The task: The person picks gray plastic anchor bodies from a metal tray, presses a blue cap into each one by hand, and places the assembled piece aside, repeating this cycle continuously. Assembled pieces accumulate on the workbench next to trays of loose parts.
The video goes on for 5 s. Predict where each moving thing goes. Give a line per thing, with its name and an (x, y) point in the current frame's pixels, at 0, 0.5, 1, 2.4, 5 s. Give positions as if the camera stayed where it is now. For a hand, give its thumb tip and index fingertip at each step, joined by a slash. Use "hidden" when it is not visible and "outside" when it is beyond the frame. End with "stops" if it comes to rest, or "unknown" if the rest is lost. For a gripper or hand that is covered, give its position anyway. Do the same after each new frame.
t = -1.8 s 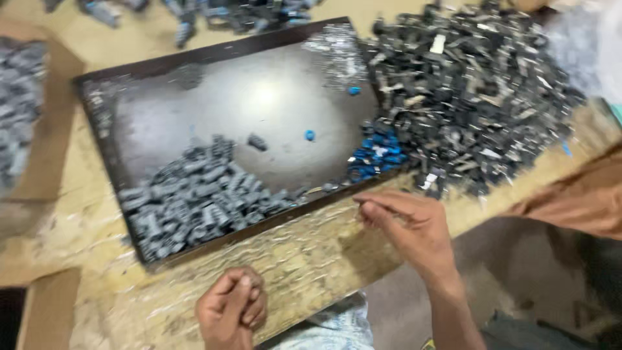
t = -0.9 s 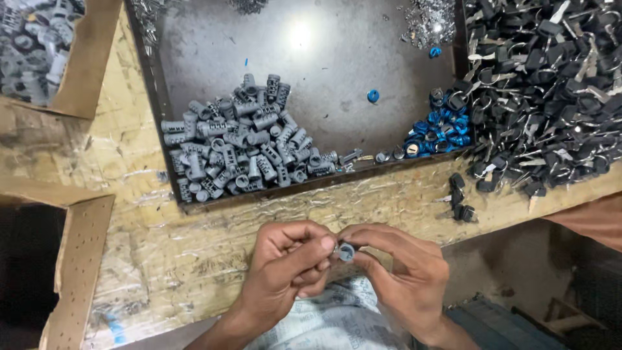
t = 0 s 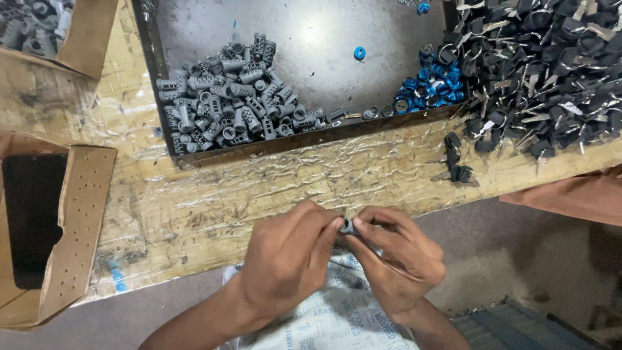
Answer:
gray slotted cylinder body: (347, 227) (289, 189) (300, 189) (305, 230) hidden
blue cap: (360, 53) (360, 53) (360, 53) (314, 224) hidden
left hand: (342, 225)/(337, 218) (289, 185)/(294, 178) (297, 191)/(298, 185) (307, 228)/(306, 223) (307, 168)/(314, 154)
right hand: (348, 233)/(360, 220) (356, 127)/(360, 119) (360, 69)/(359, 47) (384, 219)/(399, 194) (358, 32)/(348, 6)

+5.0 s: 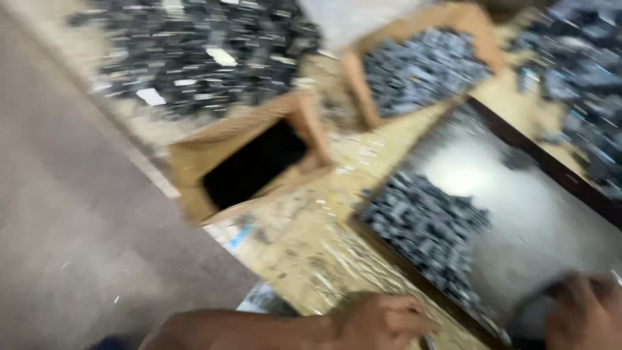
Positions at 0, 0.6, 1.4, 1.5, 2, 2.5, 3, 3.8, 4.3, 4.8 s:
left hand: (420, 334)/(435, 330) (403, 347)/(413, 332) (406, 332)/(410, 341) (404, 330)/(408, 329) (393, 318)/(395, 322) outside outside (401, 335)/(399, 336) (386, 331)/(387, 340) outside
right hand: (559, 295)/(570, 272) (619, 289)/outside (494, 323)/(491, 309) (533, 261)/(534, 252) (550, 207)/(543, 194) outside outside (488, 186)/(484, 177) (484, 318)/(490, 317) outside

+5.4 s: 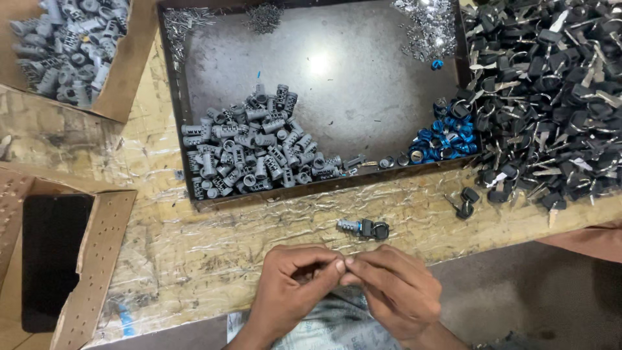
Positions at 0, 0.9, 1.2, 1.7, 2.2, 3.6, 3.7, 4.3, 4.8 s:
gray slotted cylinder body: hidden hidden (377, 264) (367, 290) (363, 293) (315, 255) (317, 254) (317, 252) (329, 260)
blue cap: hidden hidden hidden hidden hidden (391, 113) (392, 104) (393, 86) (365, 226)
left hand: (338, 265)/(344, 266) (329, 237)/(339, 244) (348, 256)/(360, 274) (350, 276)/(351, 289) (352, 292)/(347, 299) (314, 249)/(314, 246) (315, 248)/(315, 246) (317, 247)/(315, 243) (326, 259)/(327, 254)
right hand: (346, 275)/(353, 261) (386, 166)/(379, 146) (384, 267)/(391, 255) (379, 290)/(371, 273) (387, 295)/(370, 276) (407, 121)/(394, 108) (408, 114)/(396, 99) (418, 96)/(414, 69) (368, 226)/(372, 221)

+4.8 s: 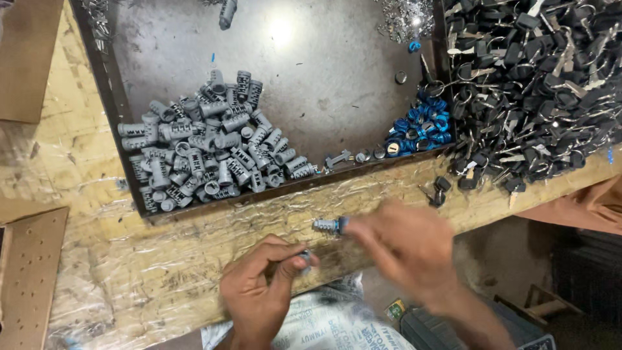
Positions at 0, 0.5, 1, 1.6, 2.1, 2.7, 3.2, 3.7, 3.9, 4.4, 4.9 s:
gray slotted cylinder body: (325, 226) (325, 226) (325, 226) (348, 257) (368, 268) hidden hidden hidden hidden hidden hidden
blue cap: (338, 226) (338, 226) (338, 226) (352, 257) (365, 264) hidden hidden hidden hidden hidden hidden
black-headed keys on ring: (352, 227) (352, 227) (352, 227) (373, 254) (354, 245) hidden hidden hidden hidden hidden hidden
gray slotted cylinder body: (305, 259) (332, 317) (314, 281) (309, 253) (263, 254) (269, 254) (260, 257) (255, 261) (254, 258) (298, 274) (308, 269)
blue cap: (343, 225) (334, 316) (316, 277) (311, 250) (266, 251) (272, 250) (264, 253) (259, 257) (257, 255) (302, 272) (313, 269)
black-headed keys on ring: hidden hidden hidden hidden hidden hidden hidden (446, 204) (448, 207) (332, 275) hidden
left hand: (303, 258)/(303, 253) (324, 313)/(319, 289) (315, 276)/(314, 268) (317, 254)/(318, 242) (266, 251)/(270, 243) (273, 246)/(271, 241) (266, 248)/(266, 242) (258, 258)/(260, 249) (257, 256)/(259, 249) (301, 273)/(307, 269) (311, 268)/(313, 271)
right hand: (346, 226)/(350, 220) (326, 345)/(335, 307) (338, 277)/(346, 256) (382, 255)/(393, 244) (355, 236)/(339, 233) (422, 184)/(431, 174) (435, 215)/(451, 200) (445, 212)/(473, 192) (466, 211)/(473, 202) (341, 278)/(338, 268) (317, 286)/(335, 279)

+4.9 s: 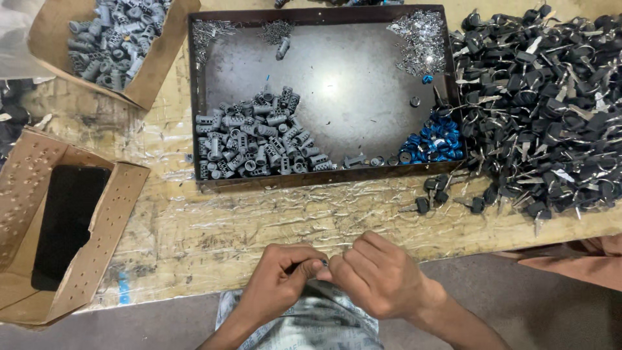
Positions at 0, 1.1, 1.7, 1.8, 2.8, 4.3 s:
gray slotted cylinder body: (321, 264) (322, 230) (324, 221) stops
blue cap: (325, 262) hidden (336, 221) stops
left hand: (323, 263)/(325, 268) (338, 248)/(338, 221) (332, 239)/(337, 227) (323, 241)/(331, 233) (306, 225)/(306, 226) (320, 241)/(322, 247)
right hand: (323, 269)/(340, 263) (408, 80)/(409, 73) (328, 227)/(328, 213) (334, 237)/(323, 223) (312, 34)/(312, 32) (334, 244)/(337, 237)

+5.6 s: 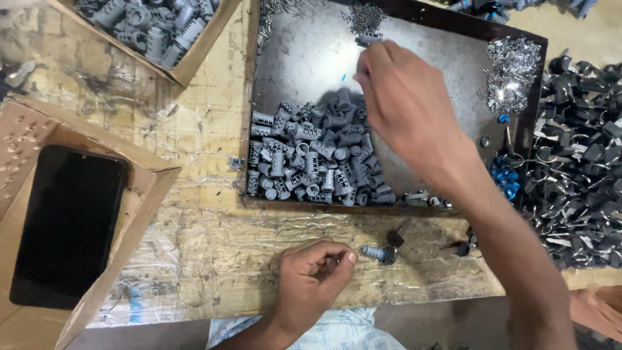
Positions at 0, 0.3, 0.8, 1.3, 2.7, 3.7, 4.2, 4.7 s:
gray slotted cylinder body: (368, 41) (368, 41) (368, 41) (368, 41) (379, 300) (383, 307) (395, 305) (346, 261)
left hand: (350, 259)/(352, 260) (354, 272)/(365, 273) (358, 297)/(369, 301) (362, 286)/(370, 287) (367, 283)/(374, 301) (374, 298)/(372, 300) (403, 326)/(404, 298) (340, 259)/(344, 255)
right hand: (361, 77)/(369, 71) (366, 279)/(376, 277) (367, 303)/(378, 300) (366, 286)/(372, 271) (385, 300)/(392, 284) (376, 313)/(394, 301) (378, 310)/(400, 300) (490, 153)/(498, 150)

